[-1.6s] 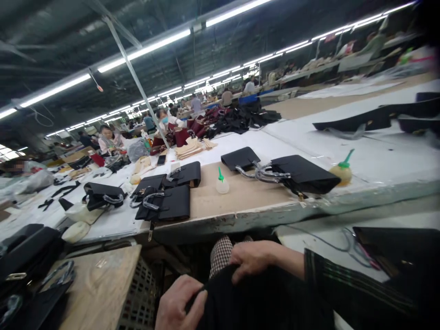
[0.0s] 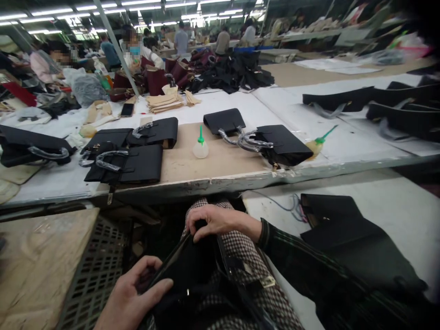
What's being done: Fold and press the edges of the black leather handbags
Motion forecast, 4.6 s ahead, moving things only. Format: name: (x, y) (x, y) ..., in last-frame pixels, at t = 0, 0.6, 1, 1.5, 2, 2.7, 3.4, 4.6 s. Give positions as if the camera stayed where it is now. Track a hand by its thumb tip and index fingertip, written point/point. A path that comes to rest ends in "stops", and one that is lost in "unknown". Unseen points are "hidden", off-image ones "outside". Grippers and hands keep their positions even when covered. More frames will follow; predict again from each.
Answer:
black leather handbag: (196, 289) (190, 271) (192, 270) (191, 271) (190, 276) (189, 268) (187, 271) (190, 267)
left hand: (170, 277)/(166, 274) (160, 257)/(149, 268) (161, 258)/(151, 263) (160, 263)/(154, 259) (163, 265)/(156, 261) (161, 260)/(155, 256) (161, 258)/(158, 254) (180, 232)/(182, 242)
right hand: (196, 246)/(193, 239) (189, 229)/(192, 228) (191, 226)/(194, 226) (198, 244)/(198, 246) (186, 253)/(189, 250) (197, 235)/(197, 231) (189, 224)/(186, 225) (192, 225)/(194, 228)

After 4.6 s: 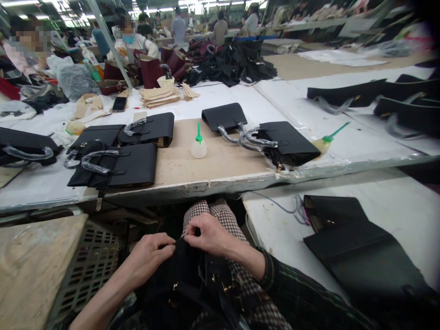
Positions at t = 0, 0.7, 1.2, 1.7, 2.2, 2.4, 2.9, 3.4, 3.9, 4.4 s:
black leather handbag: (186, 289) (190, 284) (191, 280) (192, 280) (209, 295) (225, 304) (225, 284) (227, 288) (224, 285) (221, 280)
left hand: (174, 247)/(176, 258) (186, 243)/(179, 252) (189, 242)/(181, 250) (201, 236)/(198, 236) (196, 248)/(191, 253) (183, 274)/(187, 270) (209, 255)/(206, 250) (213, 253)/(209, 255) (214, 249)/(211, 251) (197, 252)/(196, 238)
right hand: (189, 237)/(190, 240) (196, 240)/(199, 241) (200, 234)/(200, 237) (202, 232)/(199, 214) (255, 290)/(242, 232) (272, 301)/(249, 251) (261, 281)/(253, 274) (256, 269)/(252, 272) (240, 266)/(243, 270) (223, 252)/(233, 260)

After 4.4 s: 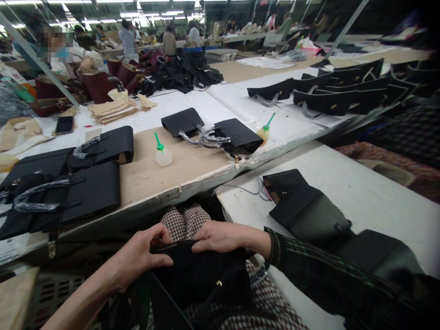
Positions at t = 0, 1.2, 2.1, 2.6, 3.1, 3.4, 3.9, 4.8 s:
black leather handbag: (198, 280) (200, 285) (203, 281) (203, 281) (203, 286) (214, 290) (221, 286) (226, 297)
left hand: (171, 261)/(169, 247) (177, 246)/(172, 252) (182, 252)/(176, 258) (179, 242)/(175, 248) (179, 245)/(173, 248) (175, 260)/(174, 249) (188, 250)/(188, 259) (179, 257)/(188, 255)
right hand: (196, 251)/(207, 256) (187, 258)/(194, 251) (203, 251)/(207, 250) (206, 251)/(199, 252) (188, 252)/(198, 253) (202, 247)/(213, 247) (196, 245)/(190, 244) (206, 249)/(197, 253)

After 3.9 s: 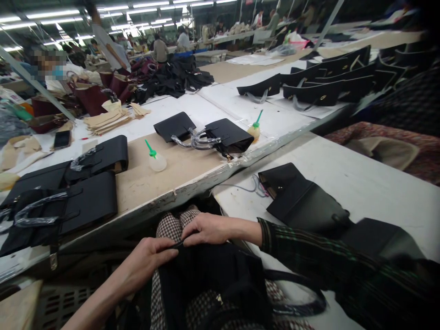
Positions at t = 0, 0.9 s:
black leather handbag: (212, 284) (216, 295)
left hand: (178, 251)/(180, 261) (168, 259)/(179, 257)
right hand: (187, 246)/(183, 246) (197, 249)/(189, 254)

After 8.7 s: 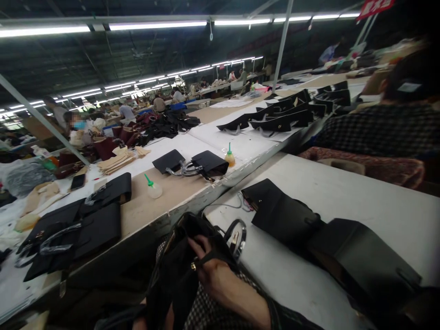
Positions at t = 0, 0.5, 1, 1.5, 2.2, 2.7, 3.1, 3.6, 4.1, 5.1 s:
black leather handbag: (179, 270) (164, 293) (140, 316) (147, 303) (151, 297) (151, 290) (152, 293) (153, 296) (151, 302) (153, 308)
right hand: (196, 272)/(183, 256) (179, 264)/(170, 251) (148, 277)/(142, 263) (148, 279)/(141, 273) (159, 265)/(163, 261) (161, 261)/(164, 258) (161, 269)/(163, 266) (160, 275)/(163, 271) (158, 282)/(161, 279) (166, 290)/(170, 284)

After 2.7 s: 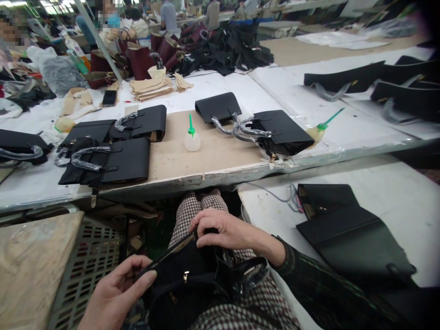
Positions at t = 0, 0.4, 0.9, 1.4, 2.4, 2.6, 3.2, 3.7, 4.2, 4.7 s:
black leather handbag: (184, 282) (185, 288) (186, 291) (182, 297) (182, 301) (184, 296) (191, 291) (191, 290) (191, 284) (191, 294)
left hand: (158, 270)/(152, 267) (156, 275)/(151, 273) (156, 281)/(152, 278) (155, 282)/(152, 279) (161, 275)/(158, 275) (157, 276)/(153, 273) (162, 282)/(164, 276) (161, 280)/(163, 277) (163, 269)/(164, 270) (181, 255)/(183, 258)
right hand: (200, 249)/(204, 244) (202, 266)/(204, 261) (199, 271)/(201, 264) (194, 278)/(197, 272) (204, 294)/(209, 287) (209, 282)/(214, 274) (205, 242)/(212, 245) (200, 240)/(205, 242) (202, 237)/(208, 239) (203, 240)/(206, 239)

